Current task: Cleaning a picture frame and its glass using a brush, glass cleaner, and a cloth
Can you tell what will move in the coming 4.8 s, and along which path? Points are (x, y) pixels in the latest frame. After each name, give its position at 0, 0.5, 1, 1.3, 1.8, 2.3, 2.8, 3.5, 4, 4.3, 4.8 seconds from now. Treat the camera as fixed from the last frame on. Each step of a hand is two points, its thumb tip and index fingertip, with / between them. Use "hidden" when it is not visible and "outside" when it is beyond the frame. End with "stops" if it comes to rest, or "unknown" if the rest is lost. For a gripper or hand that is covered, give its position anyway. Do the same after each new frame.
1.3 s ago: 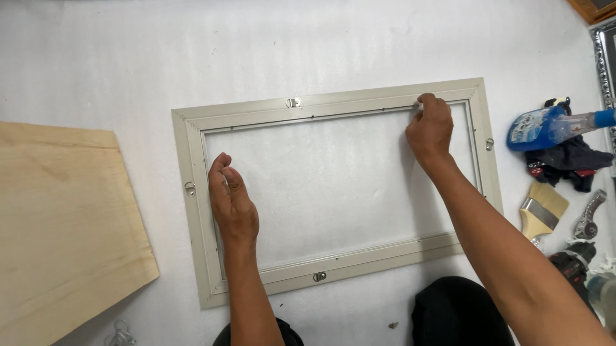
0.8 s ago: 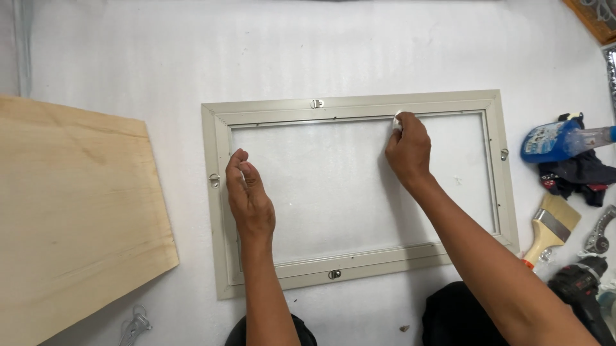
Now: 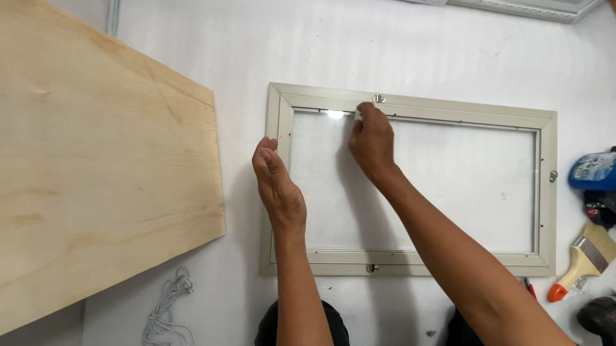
small white cloth wad: (358, 114) (314, 114) (343, 143) (328, 203) (322, 223) (301, 113) (290, 125) (290, 222) (302, 159) (298, 243) (298, 208)
left hand: (263, 150)/(267, 137) (244, 147)/(256, 140) (266, 152)/(250, 154) (266, 178)/(262, 164) (295, 256)/(255, 215) stops
right hand: (359, 123)/(357, 110) (324, 127)/(314, 113) (350, 156)/(345, 148) (340, 217)/(331, 209) (325, 230)/(324, 223) (302, 115)/(306, 110) (295, 123)/(297, 122) (301, 229)/(294, 227) (301, 160)/(303, 162) (312, 244)/(304, 243) (304, 211)/(303, 211)

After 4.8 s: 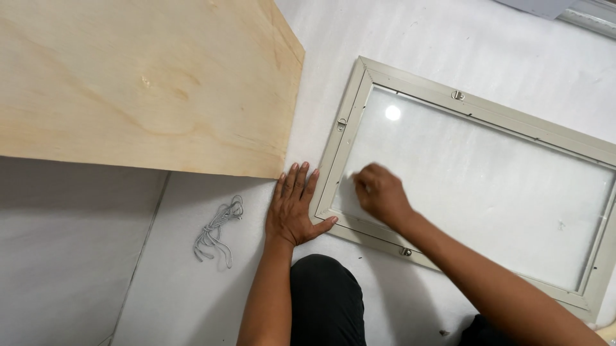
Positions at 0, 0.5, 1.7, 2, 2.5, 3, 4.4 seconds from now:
small white cloth wad: (352, 178) (403, 97) (383, 215) (388, 217) (396, 221) (422, 158) (465, 138)
right hand: (357, 182)/(356, 182) (413, 101)/(409, 102) (394, 220)/(389, 220) (437, 115)/(433, 115) (407, 225)/(403, 226) (430, 162)/(427, 163) (394, 290)/(460, 264)

